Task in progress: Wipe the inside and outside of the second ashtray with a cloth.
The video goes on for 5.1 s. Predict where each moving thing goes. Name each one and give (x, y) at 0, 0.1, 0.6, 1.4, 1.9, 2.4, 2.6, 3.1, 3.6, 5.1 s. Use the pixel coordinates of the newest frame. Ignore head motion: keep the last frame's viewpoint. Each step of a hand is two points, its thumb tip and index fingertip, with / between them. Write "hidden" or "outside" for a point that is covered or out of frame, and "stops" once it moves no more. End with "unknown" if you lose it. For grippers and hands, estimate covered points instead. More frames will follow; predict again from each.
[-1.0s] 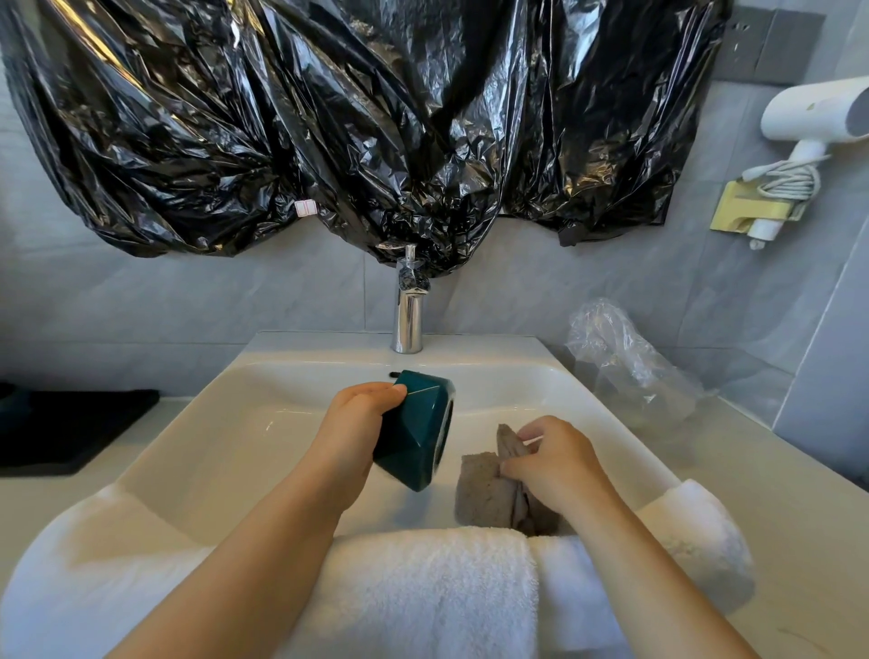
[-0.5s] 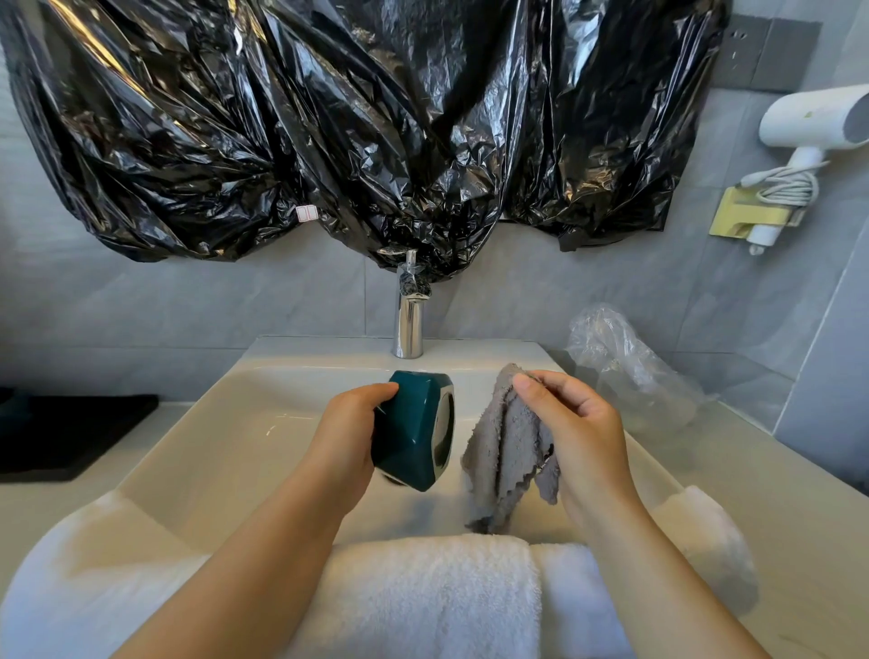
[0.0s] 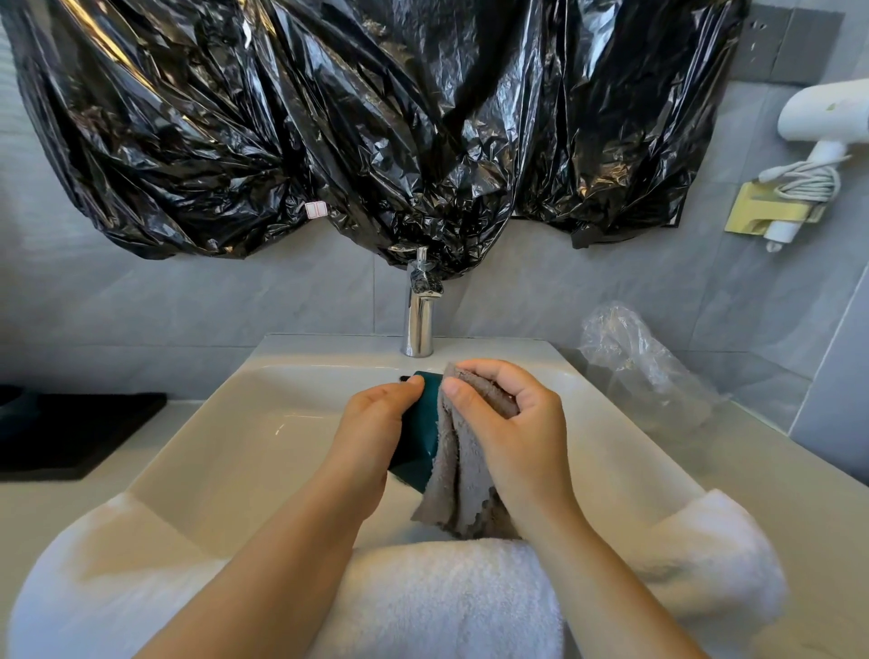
teal faceted ceramic ashtray: (420, 432) (424, 436) (435, 436) (415, 404) (430, 423) (403, 389) (407, 395) (424, 411) (429, 424) (414, 422)
grey cleaning cloth: (464, 462) (470, 461) (488, 456) (486, 473) (474, 456) (439, 477) (460, 477) (482, 479) (483, 470) (495, 488)
left hand: (420, 377)/(438, 402) (424, 380)/(441, 404) (424, 378)/(436, 392) (380, 359)/(407, 362) (422, 367)/(440, 396) (373, 357)/(401, 358) (370, 355)/(400, 354) (389, 363)/(416, 368) (409, 366)/(433, 380) (385, 364)/(402, 377)
right hand: (451, 380)/(452, 367) (448, 383)/(448, 371) (485, 366)/(480, 358) (499, 389)/(496, 388) (469, 372)/(466, 367) (432, 403)/(437, 404) (453, 402)/(453, 402) (499, 394)/(497, 395) (488, 388)/(494, 376) (498, 413)/(497, 417)

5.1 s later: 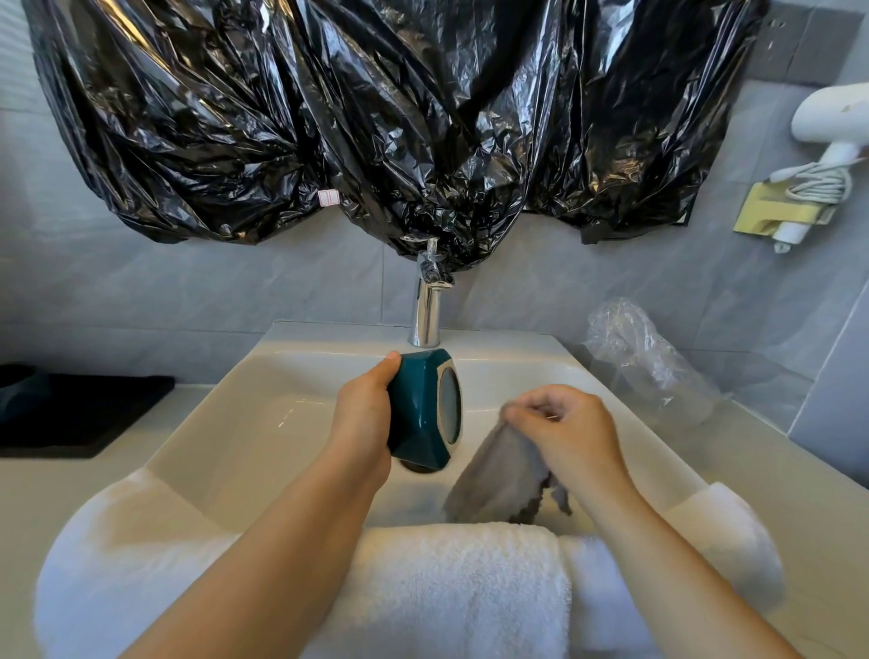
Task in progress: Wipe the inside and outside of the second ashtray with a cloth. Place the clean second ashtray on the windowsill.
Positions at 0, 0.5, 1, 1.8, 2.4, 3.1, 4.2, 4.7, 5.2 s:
teal faceted ceramic ashtray: (424, 409) (422, 422) (421, 423) (520, 418) outside outside (177, 511) outside (54, 382)
grey cleaning cloth: (502, 476) (503, 496) (514, 497) outside outside hidden hidden hidden hidden
left hand: (397, 352)/(412, 365) (403, 355)/(413, 376) (403, 357)/(409, 376) (533, 337)/(533, 380) outside outside (76, 499)/(110, 524) outside (22, 366)/(8, 389)
right hand: (507, 403)/(506, 406) (475, 461)/(502, 413) (478, 477)/(502, 472) (773, 401)/(819, 419) outside outside (365, 548)/(354, 527) (95, 435)/(89, 447) (115, 410)/(129, 415)

